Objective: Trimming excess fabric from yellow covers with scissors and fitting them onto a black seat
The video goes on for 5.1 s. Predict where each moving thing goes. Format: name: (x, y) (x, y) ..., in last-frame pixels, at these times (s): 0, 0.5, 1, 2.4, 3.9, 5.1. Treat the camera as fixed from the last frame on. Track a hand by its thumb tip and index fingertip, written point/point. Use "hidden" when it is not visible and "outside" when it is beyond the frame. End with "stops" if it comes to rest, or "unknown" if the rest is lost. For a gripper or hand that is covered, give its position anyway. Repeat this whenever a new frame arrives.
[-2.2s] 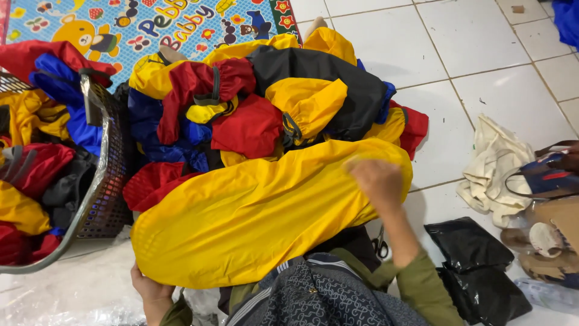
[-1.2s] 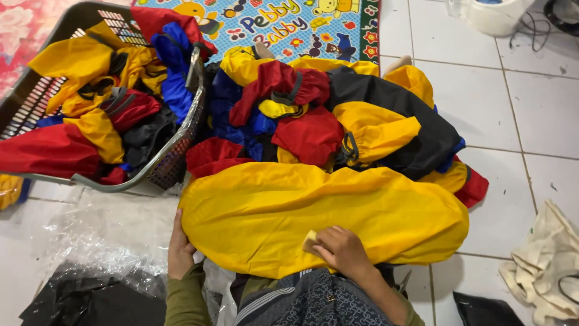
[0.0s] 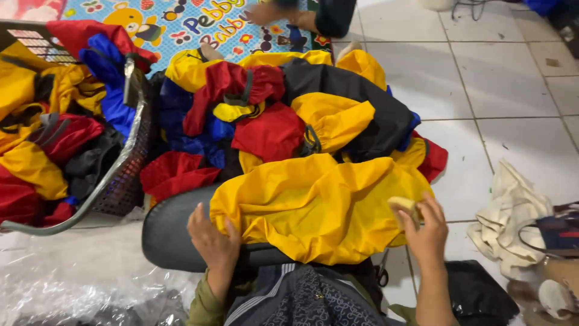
yellow seat cover with grey trim: (318, 208) (354, 202) (296, 203) (268, 166) (262, 216) (271, 217)
small yellow sponge: (404, 209) (485, 191) (409, 161) (484, 175) (294, 235) (279, 162)
left hand: (227, 221)/(208, 213) (242, 216)/(243, 217) (183, 201)/(176, 192) (91, 225)/(81, 226) (298, 261)/(305, 247) (276, 263)/(275, 251)
right hand: (402, 214)/(415, 207) (482, 194)/(494, 195) (408, 167)/(421, 162) (473, 183)/(465, 183) (310, 236)/(301, 228) (277, 173)/(276, 159)

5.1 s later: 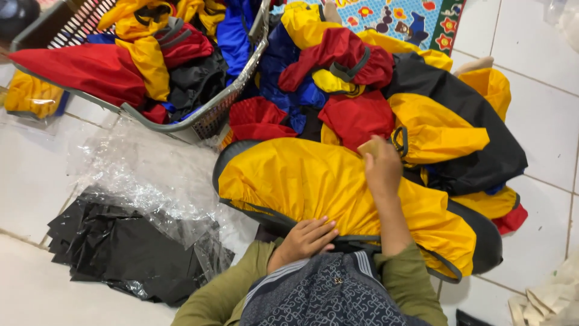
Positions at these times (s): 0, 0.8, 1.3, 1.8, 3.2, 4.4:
yellow seat cover with grey trim: (342, 197) (356, 193) (351, 191) (341, 193) (347, 188) (338, 188)
small yellow sponge: (369, 148) (262, 176) (260, 156) (245, 168) (307, 184) (393, 172)
left hand: (333, 241)/(337, 231) (306, 213)/(266, 192) (301, 213)/(278, 205) (274, 209)/(242, 192) (274, 208)/(245, 187) (263, 196)/(218, 186)
right hand: (362, 158)/(367, 144) (271, 174)/(268, 163) (264, 165)/(259, 160) (250, 171)/(247, 165) (307, 193)/(306, 173) (389, 180)/(391, 155)

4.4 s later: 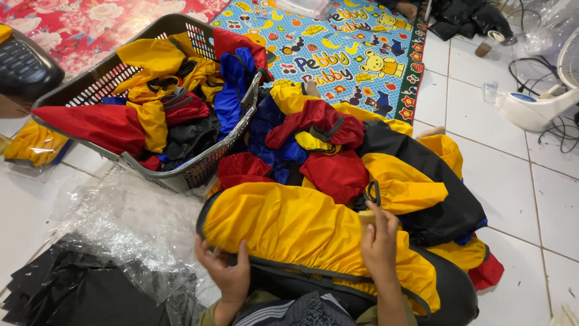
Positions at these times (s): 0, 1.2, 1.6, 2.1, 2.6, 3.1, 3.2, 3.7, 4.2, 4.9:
yellow seat cover with grey trim: (318, 235) (401, 182) (339, 251) (337, 247) (340, 243) (342, 257) (344, 250) (341, 257) (347, 253) (351, 265)
small yellow sponge: (367, 220) outside outside (405, 297) (407, 280) (373, 273) (355, 278) (356, 267) (335, 265) (347, 214)
left hand: (247, 245)/(204, 234) (264, 194)/(276, 177) (250, 255)/(271, 235) (344, 314)/(363, 290) (349, 294)/(362, 284) (349, 310)/(360, 301) (342, 311)/(356, 300) (323, 296)/(334, 283) (319, 294)/(323, 284) (317, 298)/(317, 280)
right hand: (364, 228)/(364, 204) (558, 318)/outside outside (406, 320)/(410, 293) (400, 291)/(414, 271) (375, 286)/(379, 264) (365, 287)/(363, 263) (361, 271)/(362, 261) (341, 271)/(340, 260) (342, 227)/(349, 217)

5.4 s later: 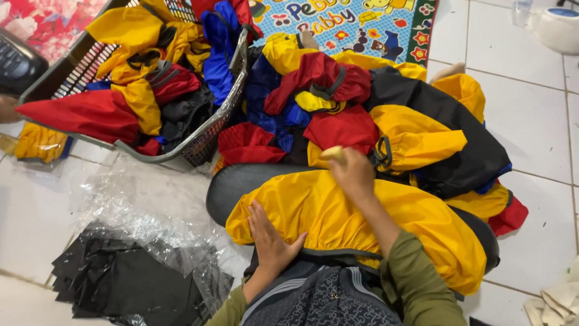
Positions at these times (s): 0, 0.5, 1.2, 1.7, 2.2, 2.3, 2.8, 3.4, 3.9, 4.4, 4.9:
yellow seat cover with grey trim: (355, 219) (357, 219) (359, 206) (363, 215) (352, 224) (349, 221) (361, 220) (355, 212) (365, 216) (356, 217) (337, 220)
small yellow sponge: (333, 155) (317, 152) (320, 210) (377, 216) (411, 234) (475, 223) (508, 274) (474, 290) (491, 292) (374, 252) (391, 223)
left hand: (305, 233)/(260, 209) (305, 235)/(256, 218) (304, 236)/(264, 210) (356, 261)/(363, 248) (355, 273)/(364, 263) (356, 274)/(364, 264) (374, 277)/(382, 264) (406, 271)/(419, 253) (438, 286)/(440, 247) (369, 267)/(382, 247) (378, 272)/(383, 260)
right hand: (328, 168)/(334, 163) (308, 163)/(318, 160) (322, 210)/(330, 210) (382, 224)/(384, 218) (424, 245)/(421, 238) (470, 233)/(476, 237) (496, 272)/(514, 280) (492, 292)/(481, 283) (488, 292)/(486, 281) (385, 252)/(375, 239) (388, 227)/(402, 224)

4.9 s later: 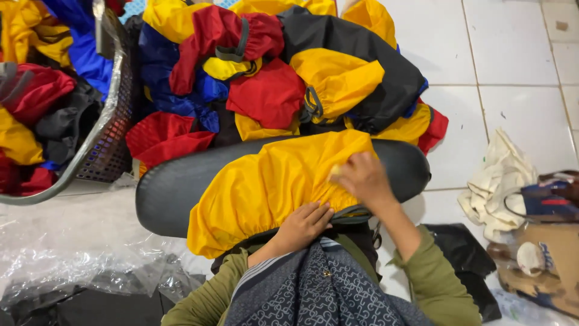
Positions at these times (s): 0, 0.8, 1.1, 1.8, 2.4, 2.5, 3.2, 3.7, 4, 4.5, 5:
yellow seat cover with grey trim: (285, 186) (277, 187) (283, 184) (272, 178) (274, 178) (277, 180) (303, 166) (294, 168) (296, 174) (303, 173) (282, 171)
small yellow sponge: (337, 172) (310, 194) (312, 188) (311, 186) (311, 185) (310, 186) (271, 194) (271, 193) (348, 146) (376, 197) (311, 210)
left hand: (335, 222)/(336, 210) (317, 235)/(320, 220) (225, 218)/(191, 199) (177, 198)/(175, 197) (177, 194)/(170, 208) (198, 190)/(175, 199) (315, 217)/(309, 205) (303, 214)/(299, 198) (302, 212)/(306, 191) (318, 226)/(323, 205) (321, 225)/(312, 214)
right hand: (334, 177)/(347, 170) (308, 194)/(316, 183) (297, 205)/(316, 187) (298, 200)/(318, 189) (298, 194)/(318, 189) (297, 197)/(318, 190) (282, 196)/(282, 186) (279, 195)/(284, 185) (334, 162)/(347, 167) (371, 196)/(381, 190) (304, 212)/(312, 204)

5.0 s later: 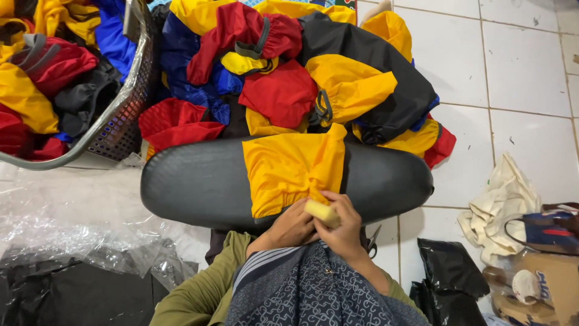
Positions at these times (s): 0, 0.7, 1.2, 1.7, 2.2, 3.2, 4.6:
yellow seat cover with grey trim: (295, 170) (289, 171) (286, 176) (269, 171) (255, 182) (268, 175) (305, 177)
small yellow sponge: (321, 213) (330, 189) (326, 128) (365, 153) (263, 155) (322, 147) (320, 196)
left hand: (328, 229)/(320, 217) (321, 226)/(324, 206) (299, 224)/(301, 216) (228, 208)/(211, 191) (224, 210)/(219, 189) (250, 217)/(241, 207) (308, 221)/(309, 217)
right hand: (314, 214)/(323, 207) (322, 200)/(334, 185) (318, 141)/(332, 142) (357, 152)/(364, 160) (259, 164)/(275, 161) (314, 158)/(329, 163) (326, 194)/(313, 197)

